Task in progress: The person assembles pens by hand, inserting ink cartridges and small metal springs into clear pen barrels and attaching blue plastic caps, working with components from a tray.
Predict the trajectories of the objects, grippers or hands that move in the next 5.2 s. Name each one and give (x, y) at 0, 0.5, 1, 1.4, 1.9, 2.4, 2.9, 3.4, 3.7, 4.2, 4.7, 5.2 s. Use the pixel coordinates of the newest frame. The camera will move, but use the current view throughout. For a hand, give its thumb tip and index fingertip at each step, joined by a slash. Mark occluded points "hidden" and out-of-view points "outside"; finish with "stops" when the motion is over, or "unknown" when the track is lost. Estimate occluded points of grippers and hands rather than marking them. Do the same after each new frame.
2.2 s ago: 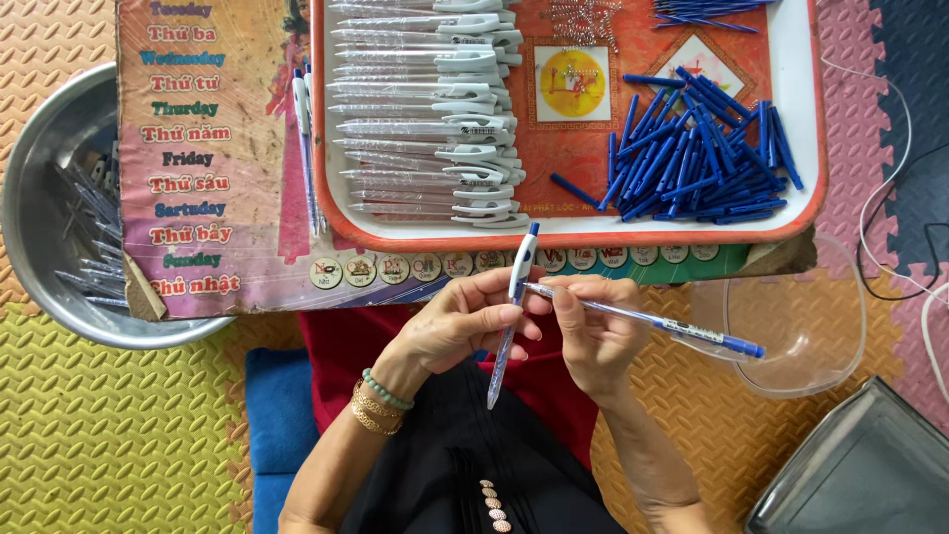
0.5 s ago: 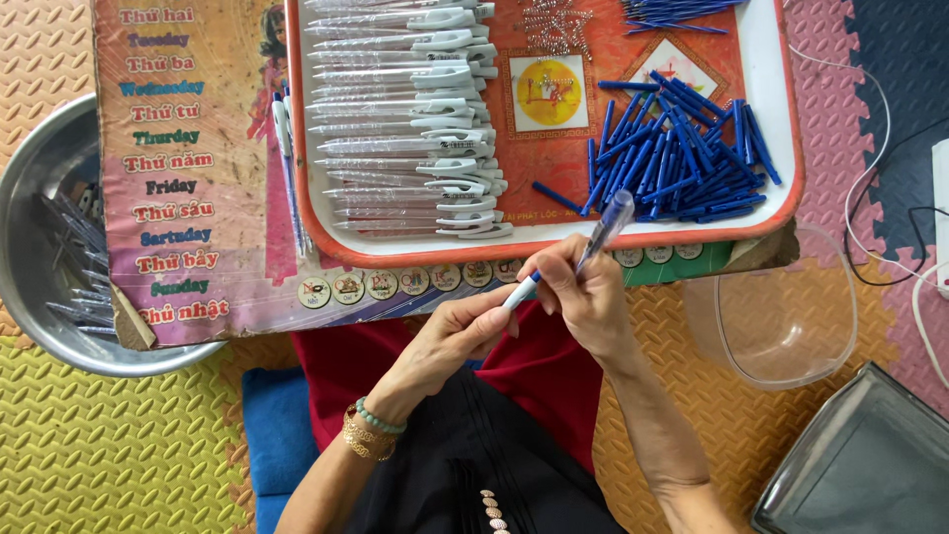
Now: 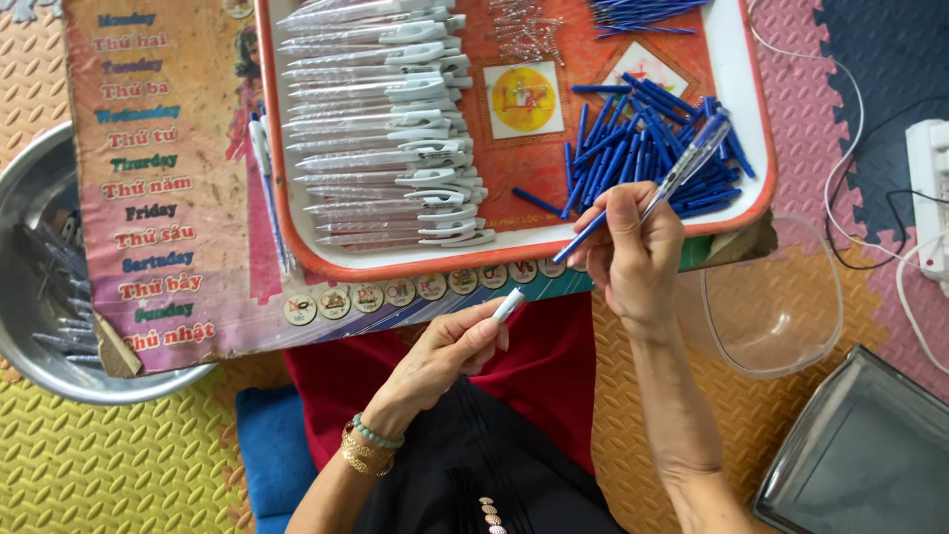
clear pen with blue end and barcode label: (675, 178) (743, 140) (555, 250) (552, 245) (566, 237) (691, 180) (717, 175) (805, 69) (778, 30) (830, 55) (674, 229) (667, 226)
clear pen barrel with white clip: (477, 335) (483, 330) (483, 317) (441, 310) (437, 307) (454, 319) (437, 308) (486, 194) (496, 73) (453, 4) (373, 86) hidden
blue plastic plunger cap: (584, 234) (668, 184) hidden hidden hidden hidden hidden hidden hidden hidden hidden hidden
thin blue ink cartridge: hidden hidden hidden hidden (500, 275) (577, 242) (589, 239) (646, 126) (678, 37) (652, 40) stops
left hand: (491, 324)/(514, 295) (494, 317)/(516, 290) (501, 320)/(510, 288) (480, 311)/(484, 282) (464, 303)/(471, 273) (486, 321)/(495, 289) (487, 313)/(486, 284) (526, 180)/(505, 195) (512, 51)/(511, 75) outside (400, 100)/(412, 76) (220, 138)/(208, 108)
right hand: (626, 193)/(604, 207) (701, 149)/(697, 147) (532, 274)/(517, 265) (512, 273)/(509, 282) (531, 255)/(523, 262) (644, 188)/(623, 205) (671, 179)/(649, 200) (742, 73)/(714, 122) (749, 3)/(735, 28) (854, 9)/(777, 42) (699, 223)/(634, 218) (696, 217)/(636, 212)

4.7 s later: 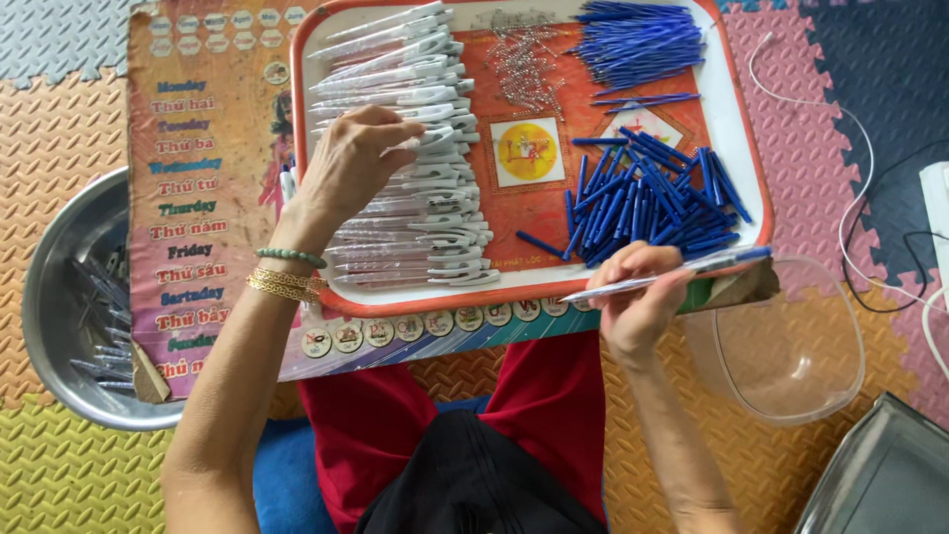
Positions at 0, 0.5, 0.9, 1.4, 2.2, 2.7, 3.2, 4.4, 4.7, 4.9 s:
clear pen with blue end and barcode label: (667, 276) (660, 272) (659, 272) (658, 272) (642, 287) (573, 319) (583, 323) (544, 376) (609, 332) (585, 265)
clear pen barrel with white clip: (292, 223) (292, 223) (292, 223) (295, 240) (343, 297) (435, 326) (449, 330) (458, 320) (457, 335) (465, 346)
blue plastic plunger cap: hidden (288, 183) (288, 183) (287, 185) (338, 220) (451, 259) (471, 265) (471, 258) (473, 271) (495, 293)
left hand: (412, 156)/(424, 135) (252, 190)/(244, 165) (308, 227)/(288, 198) (305, 236)/(291, 210) (352, 290)/(363, 254) (436, 312)/(460, 279) (452, 315)/(478, 284) (464, 313)/(474, 275) (455, 320)/(477, 279) (477, 323)/(506, 298)
right hand: (690, 271)/(630, 264) (686, 265)/(631, 258) (684, 262)/(629, 260) (681, 261)/(627, 263) (588, 276)/(608, 281) (488, 315)/(507, 313) (501, 308)/(519, 307) (471, 323)/(488, 325) (540, 306)/(531, 328) (538, 281)/(515, 266)

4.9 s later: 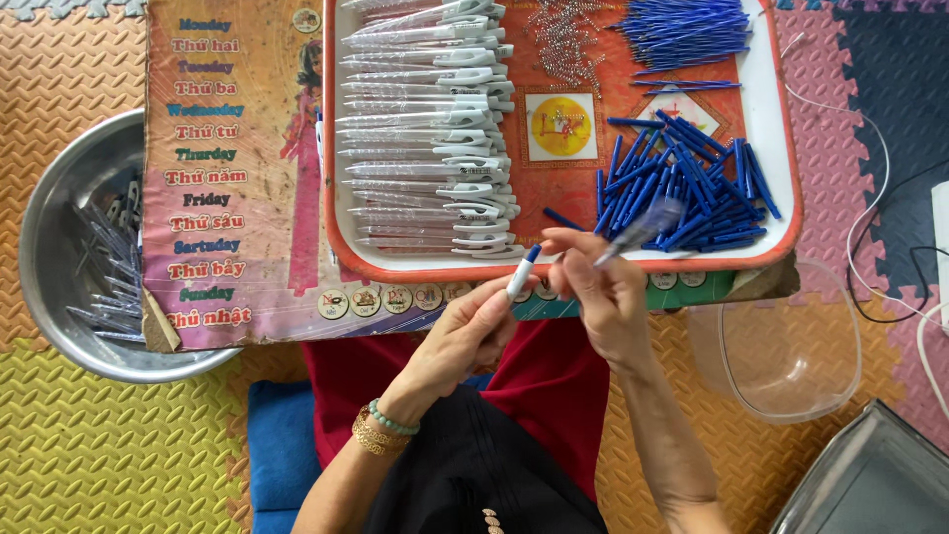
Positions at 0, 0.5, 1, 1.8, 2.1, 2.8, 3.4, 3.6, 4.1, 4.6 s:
clear pen with blue end and barcode label: (623, 242) (614, 200) (718, 177) (624, 283) (592, 306) (578, 311) (705, 265) (708, 260) (747, 263) (714, 268)
clear pen barrel with white clip: (494, 314) (498, 331) (493, 340) (491, 342) (485, 334) (469, 315) (462, 323) (462, 324) (442, 327) (483, 309)
blue plastic plunger cap: (526, 264) (558, 265) (644, 230) hidden hidden hidden hidden hidden hidden hidden
thin blue ink cartridge: hidden hidden hidden hidden hidden hidden (595, 279) (596, 278) (624, 279) (594, 288)
left hand: (501, 295)/(531, 272) (509, 308)/(540, 301) (503, 315)/(535, 303) (508, 310)/(525, 296) (524, 324)/(535, 301) (491, 317)/(494, 323) (485, 313)/(514, 297) (480, 317)/(509, 297) (488, 342)/(497, 315) (531, 313)/(531, 312)
right hand: (572, 255)/(548, 238) (586, 220)/(572, 239) (681, 186)/(687, 199) (588, 280)/(563, 302) (563, 287)/(533, 292) (544, 294)/(527, 291) (668, 241)/(647, 263) (666, 237)/(648, 260) (714, 236)/(688, 259) (664, 242)/(650, 267)

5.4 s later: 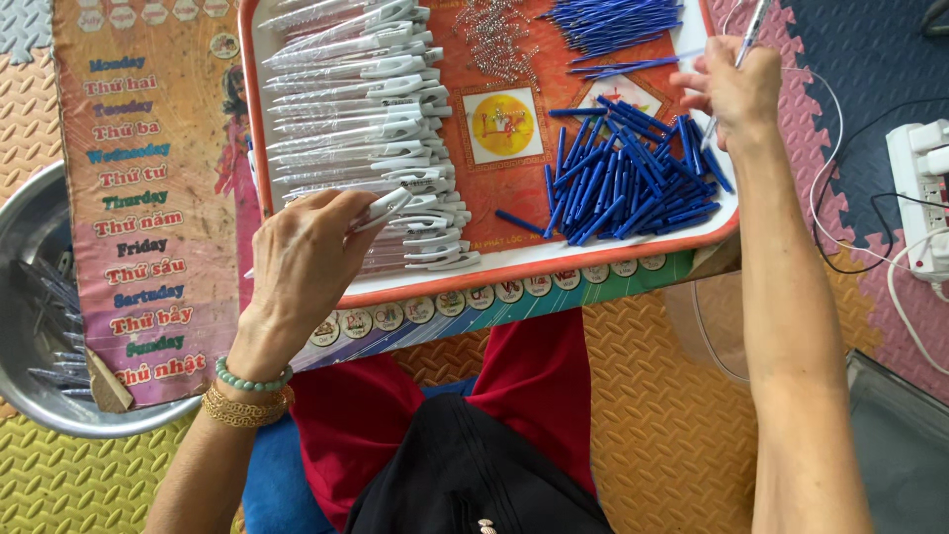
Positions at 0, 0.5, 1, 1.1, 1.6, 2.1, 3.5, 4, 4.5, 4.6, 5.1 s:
clear pen with blue end and barcode label: (737, 62) (645, 107) (514, 188) (506, 185) (531, 52) (669, 243) (636, 333) (642, 340) (630, 332) (612, 315) (564, 311)
clear pen barrel with white clip: (335, 231) (351, 216) (417, 230) (418, 227) (359, 191) (358, 205) stops
clear pen barrel with white clip: hidden hidden hidden hidden hidden hidden (217, 224) (194, 283) (280, 328) (347, 327) (425, 330)
clear pen with white clip and blue button: hidden hidden hidden hidden hidden hidden (223, 223) (208, 243) stops
clear pen with white clip and blue button: hidden hidden hidden hidden hidden hidden (233, 216) (221, 239) stops
blue plastic plunger cap: hidden hidden hidden hidden hidden hidden hidden (190, 220) (244, 250) (334, 246) (448, 259)
thin blue ink cartridge: (645, 64) (631, 79) stops
left hand: (379, 219)/(368, 212) (383, 219)/(389, 200) (454, 230)/(457, 206) (460, 225)/(463, 201) (415, 202)/(404, 144) (11, 289)/outside (262, 217)/(220, 187) (207, 259)/(191, 256) (265, 303)/(284, 277) (330, 308)/(361, 280) (415, 306)/(454, 281)
right hand: (711, 37)/(698, 49) (615, 117)/(599, 119) (465, 215)/(466, 205) (468, 214)/(477, 216) (520, 74)/(526, 72) (685, 228)/(618, 249) (645, 316)/(605, 328) (654, 319)/(611, 332) (594, 329)/(589, 330) (537, 329)/(557, 316) (476, 311)/(491, 302)

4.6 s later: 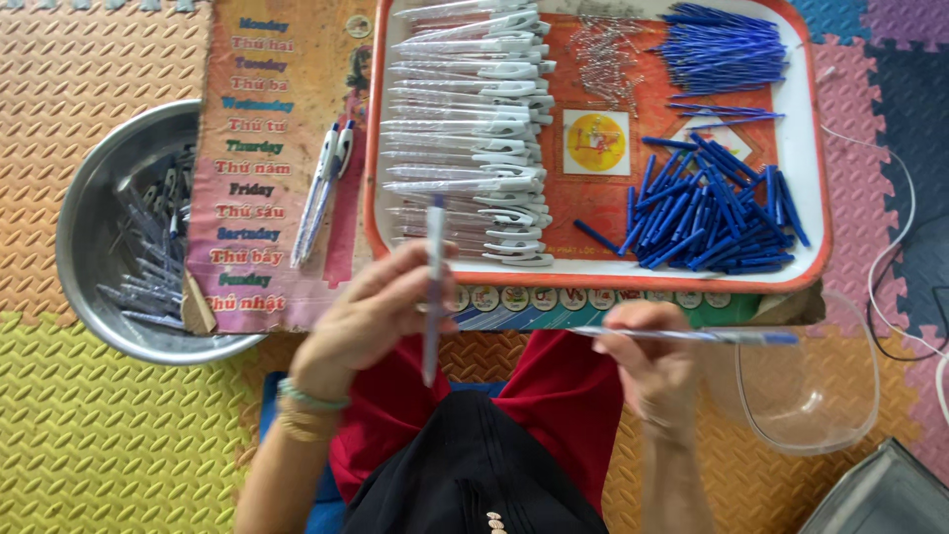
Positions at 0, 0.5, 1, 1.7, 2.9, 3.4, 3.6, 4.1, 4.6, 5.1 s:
clear pen with blue end and barcode label: (685, 335) (643, 320) (644, 326) (647, 336) (643, 343) (642, 347) (632, 347) (652, 355) (610, 252) (595, 230)
clear pen barrel with white clip: (433, 294) (498, 314) (505, 316) (513, 317) (515, 319) (518, 316) (518, 312) (500, 327) (483, 346) (470, 358)
blue plastic plunger cap: (437, 217) (533, 251) (540, 255) (543, 254) (540, 252) (539, 250) (535, 247) (528, 257) (538, 283) (534, 274)
left hand: (424, 272)/(453, 253) (495, 288)/(532, 274) (505, 287)/(539, 279) (512, 289)/(544, 277) (513, 293)/(541, 282) (518, 293)/(543, 278) (520, 293)/(538, 273) (512, 296)/(533, 282) (497, 323)/(532, 296) (484, 334)/(517, 287)
right hand: (605, 335)/(627, 327) (554, 304)/(570, 298) (556, 304)/(573, 302) (559, 303)/(578, 305) (556, 304)/(575, 308) (547, 300)/(566, 307) (547, 298)/(562, 306) (603, 333)/(575, 344) (552, 269)/(540, 259) (547, 229)/(550, 238)

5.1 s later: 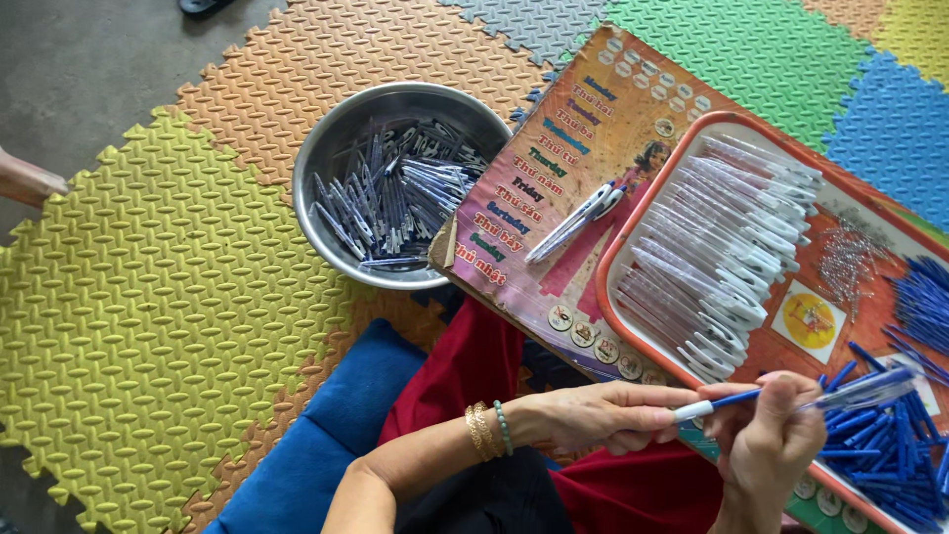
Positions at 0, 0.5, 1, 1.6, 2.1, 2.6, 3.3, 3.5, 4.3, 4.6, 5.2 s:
clear pen with blue end and barcode label: (830, 400) (816, 403) (854, 410) (861, 407) (854, 409) (940, 436) (793, 395) (796, 385) (830, 362) (855, 376) outside
clear pen barrel with white clip: (630, 429) (621, 427) (622, 424) (636, 429) (625, 420) (624, 418) (621, 430) (603, 431) (578, 418) (588, 420) (599, 417)
blue plastic plunger cap: (737, 399) (734, 405) (765, 412) (771, 411) (769, 410) (882, 435) hidden hidden hidden hidden hidden
thin blue ink cartridge: hidden hidden hidden hidden hidden (693, 410) (714, 408) (706, 401) (721, 377) (739, 382) (839, 358)
left hand: (668, 418)/(706, 399) (667, 419)/(701, 414) (669, 416)/(698, 415) (688, 420)/(712, 435) (675, 417)/(707, 421) (669, 412)/(697, 415) (669, 421)/(700, 407) (657, 423)/(681, 411) (630, 404)/(652, 403) (640, 406)/(664, 405) (640, 397)/(665, 387)
right hand: (786, 373)/(767, 380) (759, 394)/(751, 390) (803, 398)/(777, 409) (801, 399)/(777, 407) (801, 399)/(778, 401) (901, 417)/(914, 422) (747, 388)/(716, 404) (752, 379)/(734, 391) (779, 350)/(759, 361) (804, 359)/(783, 370) (929, 350)/(927, 370)

